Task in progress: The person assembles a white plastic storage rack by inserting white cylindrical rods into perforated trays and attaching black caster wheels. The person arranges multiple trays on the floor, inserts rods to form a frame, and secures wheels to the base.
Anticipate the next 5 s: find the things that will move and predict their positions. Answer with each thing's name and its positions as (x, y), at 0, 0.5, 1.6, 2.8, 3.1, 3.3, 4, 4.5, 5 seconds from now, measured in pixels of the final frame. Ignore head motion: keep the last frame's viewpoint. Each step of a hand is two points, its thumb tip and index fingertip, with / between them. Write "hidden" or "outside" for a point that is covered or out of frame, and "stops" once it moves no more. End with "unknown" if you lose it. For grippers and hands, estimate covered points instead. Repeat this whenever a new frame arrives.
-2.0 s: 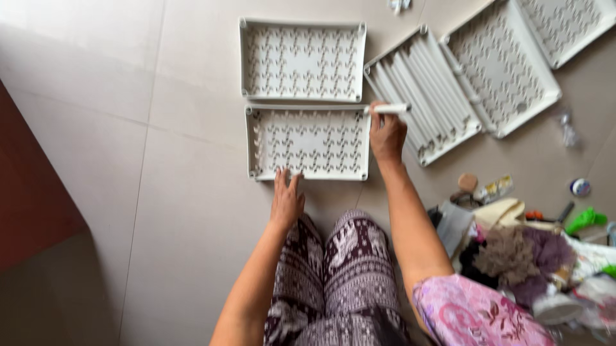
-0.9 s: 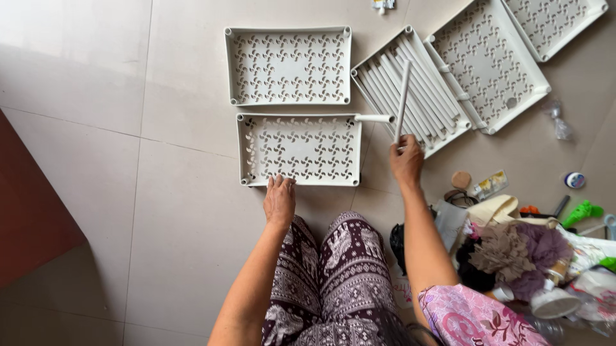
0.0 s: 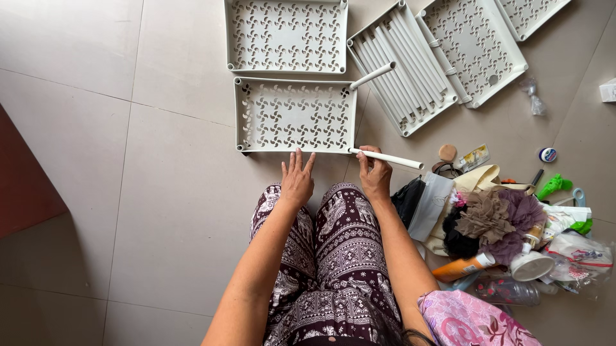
white perforated tray with caster wheels: (295, 115) (295, 114) (295, 115) (290, 100) stops
white plastic rod: (387, 158) (382, 156) (370, 157) (369, 135) (374, 127) stops
white plastic rod: hidden hidden hidden hidden hidden hidden hidden (381, 100) (369, 116)
left hand: (309, 178)/(312, 151) (304, 177)/(312, 154) (302, 174)/(311, 147) (299, 159)/(305, 135) (304, 158)/(309, 134) (302, 160)/(309, 135) (302, 155)/(308, 132) (302, 158)/(307, 131) (359, 170)/(355, 141)
right hand: (360, 153)/(362, 150) (358, 151)/(359, 148) (353, 152)/(355, 147) (349, 136)/(352, 131) (353, 130)/(355, 124) (360, 134)/(359, 125) (399, 128)/(405, 122) (383, 151)/(386, 147) (354, 165)/(357, 157)

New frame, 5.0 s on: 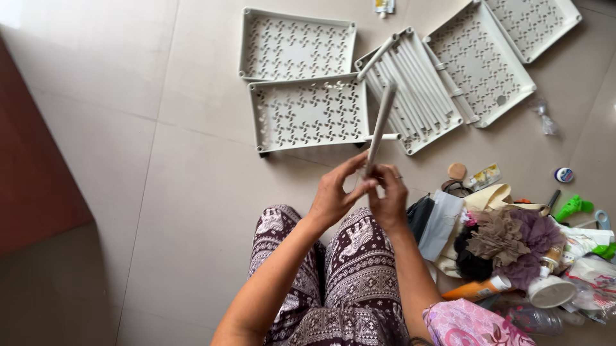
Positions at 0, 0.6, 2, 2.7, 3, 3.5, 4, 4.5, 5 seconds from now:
white perforated tray with caster wheels: (310, 113) (310, 113) (318, 122) (321, 123) (318, 124) (313, 123) (309, 124) (307, 122) (317, 126)
white plastic rod: (380, 130) (301, 149) (243, 88) (245, 88) (244, 93) stops
white plastic rod: hidden hidden hidden hidden hidden hidden hidden (397, 109) (471, 162)
left hand: (370, 181)/(366, 152) (287, 168)/(286, 160) (267, 165)/(259, 152) (268, 164)/(259, 151) (269, 164)/(260, 151) (262, 161)/(255, 148) (258, 162)/(253, 149) (258, 163)/(252, 149) (298, 151)/(279, 131)
right hand: (365, 177)/(368, 169) (289, 160)/(288, 151) (238, 93)/(240, 88) (239, 93)/(241, 88) (278, 127)/(280, 123) (402, 155)/(404, 155) (406, 143)/(410, 140) (410, 140)/(414, 136) (495, 191)/(495, 182)

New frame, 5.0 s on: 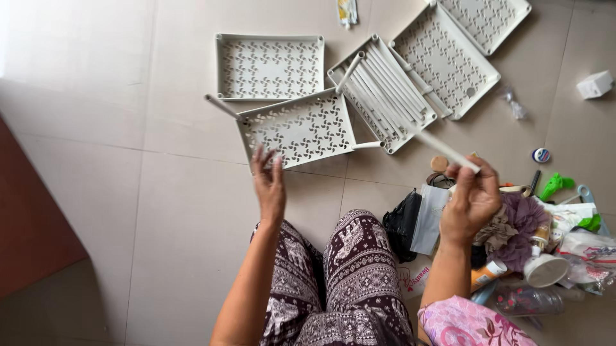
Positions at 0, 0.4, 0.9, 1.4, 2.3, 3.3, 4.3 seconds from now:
white plastic rod: (438, 144) (295, 185) (292, 221) (315, 186) (298, 191) (264, 177) (256, 189)
left hand: (279, 157)/(260, 140) (269, 190)/(268, 175) (290, 228)/(289, 219) (266, 228)/(271, 211) (270, 224)/(265, 208) (257, 187)/(253, 179) (257, 187)/(252, 181)
right hand: (463, 167)/(462, 159) (342, 195)/(337, 187) (299, 221)/(301, 202) (318, 188)/(310, 187) (307, 183)/(301, 186) (254, 184)/(254, 176) (251, 190)/(248, 182)

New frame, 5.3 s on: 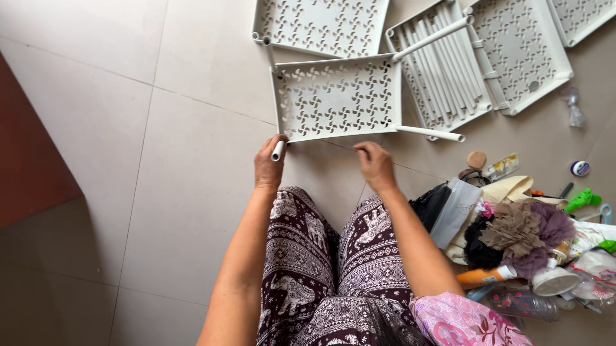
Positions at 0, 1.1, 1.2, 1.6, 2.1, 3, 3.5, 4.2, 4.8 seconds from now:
white perforated tray with caster wheels: (338, 98) (335, 113) (331, 113) (330, 114) (331, 109) (329, 118) stops
white perforated tray: (322, 23) (322, 23) (322, 23) (322, 23) (322, 23) (322, 23) (317, 9) (338, 2) (356, 8)
white plastic rod: (430, 133) (414, 168) (405, 172) stops
white plastic rod: (279, 150) (262, 151) (254, 148) (252, 148) (251, 140) (253, 154) stops
left hand: (284, 144)/(284, 138) (274, 144)/(275, 140) (269, 142)/(267, 139) (267, 141)/(266, 138) (267, 135)/(265, 131) (330, 83)/(332, 71) (325, 61)/(322, 67) (358, 28)/(352, 27) (294, 69)/(323, 59)
right hand: (361, 150)/(358, 147) (388, 156)/(390, 153) (382, 160)/(385, 156) (380, 161)/(382, 157) (379, 160)/(382, 155) (368, 80)/(364, 65) (365, 74)/(366, 65) (418, 40)/(423, 17) (518, 136)/(517, 127)

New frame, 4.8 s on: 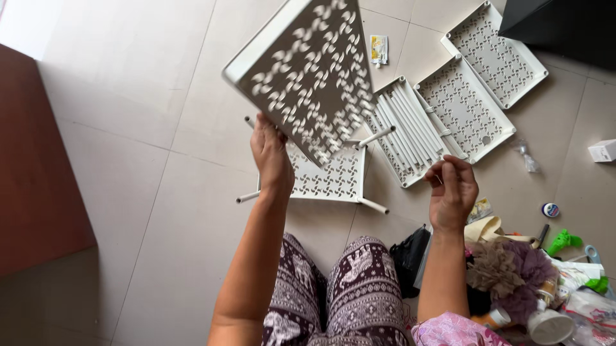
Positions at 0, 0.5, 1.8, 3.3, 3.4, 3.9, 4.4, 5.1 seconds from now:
white perforated tray: (306, 77) (272, 116) (350, 183) (326, 156) (324, 156) (323, 157) (323, 154) (331, 145)
left hand: (259, 116)/(282, 110) (231, 175)/(240, 180) (244, 200)/(254, 180) (231, 194)/(234, 171) (231, 193)/(234, 170) (232, 192)/(234, 169) (235, 189)/(232, 168) (227, 183)/(231, 159)
right hand: (447, 166)/(446, 159) (379, 188)/(371, 182) (444, 200)/(423, 187) (424, 161)/(413, 150) (422, 161)/(412, 149) (418, 162)/(410, 150) (415, 164)/(409, 151) (304, 219)/(300, 205)

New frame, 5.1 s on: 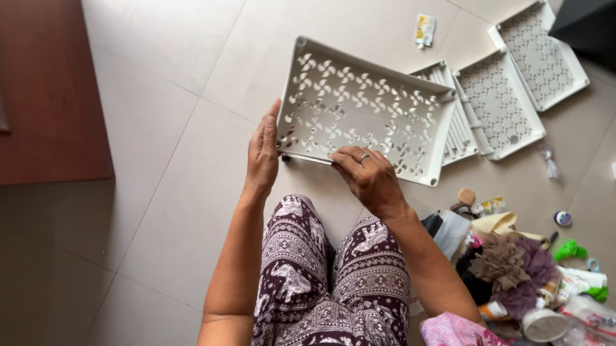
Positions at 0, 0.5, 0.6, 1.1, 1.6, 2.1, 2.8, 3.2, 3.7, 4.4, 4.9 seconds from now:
white perforated tray: (364, 115) (352, 118) (348, 120) (348, 118) (348, 117) (349, 113) (368, 116) (367, 119) (369, 119) (386, 120) (391, 126)
left hand: (269, 120)/(275, 100) (279, 153)/(274, 135) (279, 152)/(276, 138) (277, 152)/(275, 141) (275, 151)/(276, 142) (259, 141)/(265, 125) (307, 76)/(313, 69) (307, 75)/(308, 64) (306, 73)/(310, 64) (342, 120)/(326, 80) (352, 125)/(335, 88)
right hand: (334, 170)/(333, 155) (331, 167)/(329, 160) (329, 167)/(326, 160) (323, 165)/(322, 158) (323, 165)/(321, 157) (322, 166)/(324, 157) (310, 57)/(307, 50) (311, 55)/(306, 48) (313, 57)/(308, 51) (408, 132)/(420, 108) (435, 146)/(460, 123)

